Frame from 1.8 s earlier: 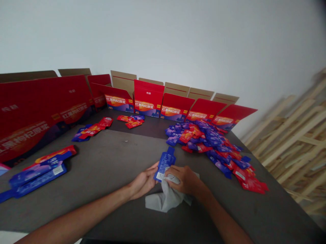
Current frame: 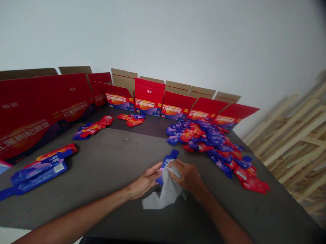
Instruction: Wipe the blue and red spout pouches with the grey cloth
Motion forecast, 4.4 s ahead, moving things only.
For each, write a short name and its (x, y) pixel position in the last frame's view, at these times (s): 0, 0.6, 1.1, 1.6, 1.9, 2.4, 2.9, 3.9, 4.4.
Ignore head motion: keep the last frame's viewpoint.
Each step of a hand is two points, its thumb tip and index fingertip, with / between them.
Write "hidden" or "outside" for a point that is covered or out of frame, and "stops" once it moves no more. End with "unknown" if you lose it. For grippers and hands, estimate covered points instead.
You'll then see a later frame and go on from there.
grey cloth: (167, 191) (167, 197) (169, 194) (171, 188) (170, 198) (171, 190) (170, 187) (168, 193) (167, 193)
blue spout pouch: (167, 166) (168, 166) (166, 168) (166, 171) (166, 166) (166, 169) (166, 168) (176, 133) (176, 126)
left hand: (165, 173)/(169, 163) (164, 174)/(169, 161) (164, 174)/(169, 161) (165, 176)/(171, 164) (162, 172)/(167, 159) (163, 174)/(169, 162) (162, 173)/(168, 161) (177, 130)/(178, 128) (179, 123)/(178, 122)
right hand: (170, 171)/(168, 167) (166, 179)/(163, 174) (169, 175)/(166, 171) (175, 167)/(172, 163) (167, 182)/(164, 176) (172, 171)/(170, 167) (173, 168)/(171, 164) (163, 183)/(161, 177) (164, 183)/(161, 176)

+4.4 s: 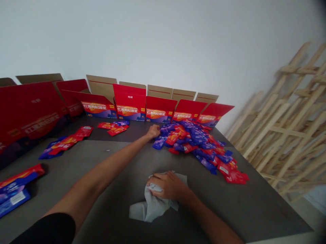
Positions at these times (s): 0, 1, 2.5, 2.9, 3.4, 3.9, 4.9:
grey cloth: (154, 203) (155, 202) (155, 192) (152, 207) (153, 195) (153, 194) (151, 202)
red spout pouch: (118, 130) (122, 128) (148, 178) (150, 175) (148, 179) (149, 178) (147, 175)
left hand: (164, 127)/(163, 126) (125, 130)/(127, 134) (146, 177)/(153, 168) (143, 177)/(152, 169) (146, 183)/(152, 172) (146, 183)/(155, 173) (141, 171)/(158, 173)
right hand: (150, 192)/(148, 185) (151, 189)/(149, 184) (160, 170)/(158, 166) (149, 190)/(146, 184) (157, 174)/(154, 171) (157, 173)/(155, 170) (154, 178)/(152, 175)

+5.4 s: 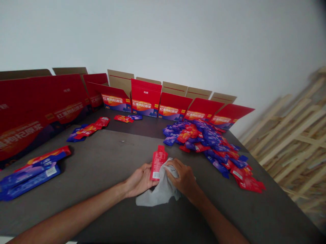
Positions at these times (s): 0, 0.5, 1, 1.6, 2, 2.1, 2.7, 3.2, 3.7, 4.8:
grey cloth: (163, 189) (162, 189) (163, 190) (161, 197) (163, 192) (163, 192) (162, 197) (162, 196) (160, 208) (158, 202)
red spout pouch: (158, 164) (154, 164) (157, 167) (158, 166) (157, 170) (156, 170) (154, 176) (154, 179) (155, 176) (154, 183)
left hand: (155, 165)/(160, 165) (157, 168)/(160, 163) (160, 168)/(162, 165) (160, 170)/(161, 164) (162, 176)/(162, 166) (162, 176)/(161, 166) (156, 169)/(160, 166) (154, 168)/(160, 186) (153, 167)/(164, 169) (153, 172)/(168, 183)
right hand: (167, 169)/(165, 167) (167, 169)/(166, 167) (167, 170)/(166, 167) (161, 182)/(159, 175) (168, 169)/(166, 165) (167, 170)/(165, 166) (164, 175)/(162, 170) (165, 173)/(163, 168) (158, 187)/(155, 181) (160, 180)/(158, 174)

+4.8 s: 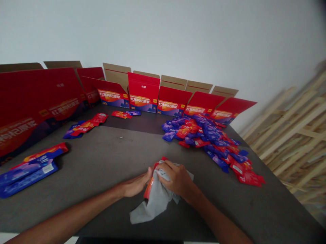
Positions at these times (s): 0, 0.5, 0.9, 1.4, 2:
grey cloth: (157, 197) (159, 193) (159, 207) (159, 205) (160, 204)
red spout pouch: (153, 179) (152, 179) (154, 174) (156, 162) (177, 122)
left hand: (152, 167)/(167, 178) (153, 168)/(168, 175) (150, 162)/(163, 162) (152, 150)/(161, 150) (178, 115)/(182, 125)
right hand: (159, 175)/(157, 170) (163, 169)/(160, 165) (156, 186)/(153, 179) (154, 189)/(152, 181) (154, 191)/(150, 182)

